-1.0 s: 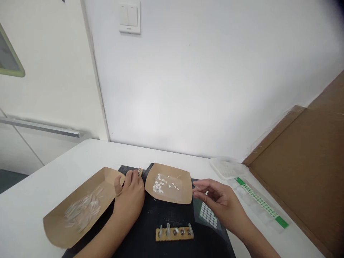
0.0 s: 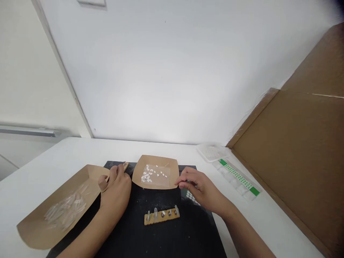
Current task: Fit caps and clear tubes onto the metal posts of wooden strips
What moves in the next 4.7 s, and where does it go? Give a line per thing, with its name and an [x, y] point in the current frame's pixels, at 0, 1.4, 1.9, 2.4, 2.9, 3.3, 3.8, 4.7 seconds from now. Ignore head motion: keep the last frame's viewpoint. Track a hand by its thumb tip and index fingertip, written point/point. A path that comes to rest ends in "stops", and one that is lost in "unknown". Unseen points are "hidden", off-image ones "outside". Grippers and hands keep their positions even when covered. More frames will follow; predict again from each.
black nail file: [129, 171] [166, 175] [170, 175] [168, 175] [167, 174] [162, 174] stops
clear plastic nail tip: [176, 184] [169, 176] [171, 175] [169, 175] [167, 175] [164, 173] stops
left hand: [118, 182]/[125, 184] [157, 179]/[152, 185] [159, 181]/[155, 190] [160, 180]/[160, 190] [160, 178]/[160, 186] [157, 177]/[155, 190] [158, 177]/[153, 191] [157, 177]/[156, 187]
right hand: [180, 180]/[176, 187] [172, 175]/[166, 175] [172, 176]/[171, 177] [172, 175]/[172, 178] [170, 173]/[170, 179] [166, 171]/[169, 177] stops

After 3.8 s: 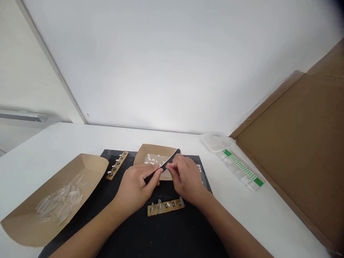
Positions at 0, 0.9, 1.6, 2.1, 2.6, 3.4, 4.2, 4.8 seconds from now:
black nail file: [164, 166] [165, 165] [165, 164] [171, 161] [168, 158] [167, 165] [173, 164] [170, 165]
clear plastic nail tip: [167, 166] [168, 165] [169, 162] [183, 156] [182, 156] [176, 163] [181, 163] [175, 164]
left hand: [163, 169]/[157, 183] [162, 169]/[160, 179] [161, 170]/[163, 175] [161, 170]/[164, 161] [159, 168]/[162, 155] [161, 170]/[169, 165] [165, 174]/[171, 169] [166, 172]/[166, 186]
right hand: [170, 162]/[173, 168] [171, 162]/[174, 168] [172, 161]/[174, 167] [184, 155]/[186, 158] [183, 161]/[185, 161] [179, 165]/[177, 166] [184, 165]/[184, 168] [179, 164]/[179, 170]

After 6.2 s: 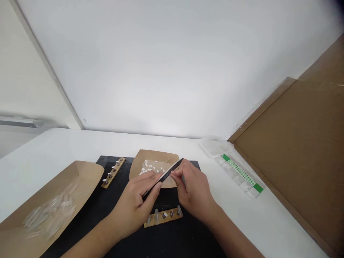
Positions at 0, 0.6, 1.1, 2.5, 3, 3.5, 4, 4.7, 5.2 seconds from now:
black nail file: [166, 175] [139, 154] [127, 162] hidden hidden hidden hidden hidden hidden
clear plastic nail tip: [171, 173] [169, 175] [164, 189] [173, 194] [173, 201] [175, 201] hidden hidden hidden
left hand: [161, 183]/[171, 183] [137, 162]/[137, 149] [123, 165]/[125, 161] [170, 196]/[175, 193] [174, 202]/[168, 185] [170, 196]/[168, 197] [156, 186]/[169, 175] [156, 189]/[166, 173] [157, 189]/[167, 176]
right hand: [175, 169]/[177, 175] [172, 177]/[169, 169] [163, 196]/[169, 192] [170, 201]/[175, 202] [167, 209]/[178, 199] [170, 228]/[178, 202] [168, 234]/[175, 205] [167, 232]/[173, 206] [167, 230]/[174, 208]

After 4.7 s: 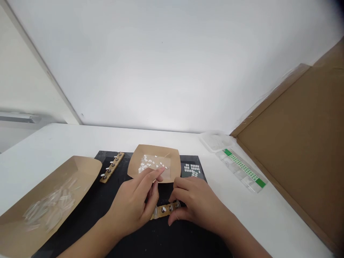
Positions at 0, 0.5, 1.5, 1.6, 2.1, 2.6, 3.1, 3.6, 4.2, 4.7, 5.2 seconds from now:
left hand: [154, 185]/[165, 169] [156, 185]/[166, 172] [153, 184]/[155, 164] [153, 184]/[155, 165] [152, 184]/[155, 165] [152, 185]/[155, 166] [152, 183]/[155, 165] [152, 182]/[155, 165] [156, 182]/[155, 180] [161, 193]/[159, 197] [160, 214]/[156, 207]
right hand: [165, 227]/[172, 202] [165, 226]/[173, 203] [171, 222]/[175, 210] [171, 221]/[175, 211] [169, 214]/[176, 213] [170, 211]/[177, 215] [171, 208]/[180, 219] [170, 205]/[180, 217] [172, 208]/[180, 217] [174, 209]/[177, 212] [172, 208]/[176, 215]

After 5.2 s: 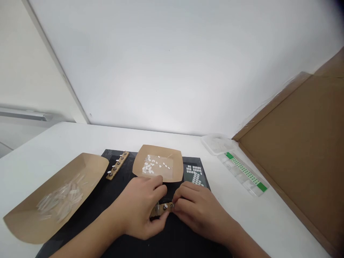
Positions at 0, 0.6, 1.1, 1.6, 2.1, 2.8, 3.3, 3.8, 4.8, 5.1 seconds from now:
small metal post with white cap: [165, 206] [165, 206] [165, 206] [165, 207] [165, 208] [166, 211] [177, 196] [180, 200] [178, 204] [179, 204]
left hand: [164, 211]/[160, 204] [164, 218]/[163, 209] [164, 209]/[164, 212] [163, 210]/[166, 210] [163, 208]/[165, 211] [166, 211]/[167, 214] [173, 197]/[171, 201] [176, 196]/[172, 201] [179, 198]/[174, 197] [179, 199]/[177, 199]
right hand: [175, 206]/[178, 213] [175, 205]/[175, 212] [172, 213]/[176, 211] [173, 210]/[176, 211] [173, 211]/[176, 212] [173, 209]/[175, 211] [176, 221]/[172, 196] [181, 207]/[177, 203] [182, 203]/[177, 210] [176, 219]/[179, 211]

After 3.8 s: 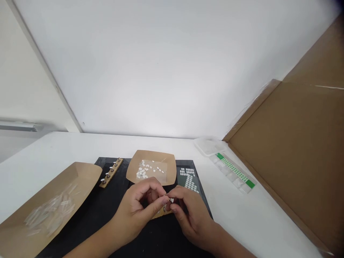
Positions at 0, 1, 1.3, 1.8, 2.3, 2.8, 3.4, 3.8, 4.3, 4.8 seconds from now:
small metal post with white cap: [171, 200] [170, 204] [170, 204] [169, 200] [167, 201] [167, 203] [167, 200] [166, 200] [166, 201] [164, 204]
left hand: [167, 197]/[163, 202] [169, 198]/[166, 199] [170, 199]/[168, 200] [165, 201]/[171, 202] [166, 201]/[167, 204] [164, 206]/[165, 206] [165, 202]/[167, 202] [163, 203]/[166, 205] [163, 203]/[165, 208] [161, 209]/[153, 215]
right hand: [172, 206]/[168, 203] [173, 203]/[169, 210] [167, 218]/[170, 211] [173, 203]/[171, 206] [171, 203]/[176, 210] [169, 206]/[174, 214] [171, 202]/[173, 213] [171, 202]/[173, 213] [170, 202]/[170, 212] [167, 207]/[170, 215]

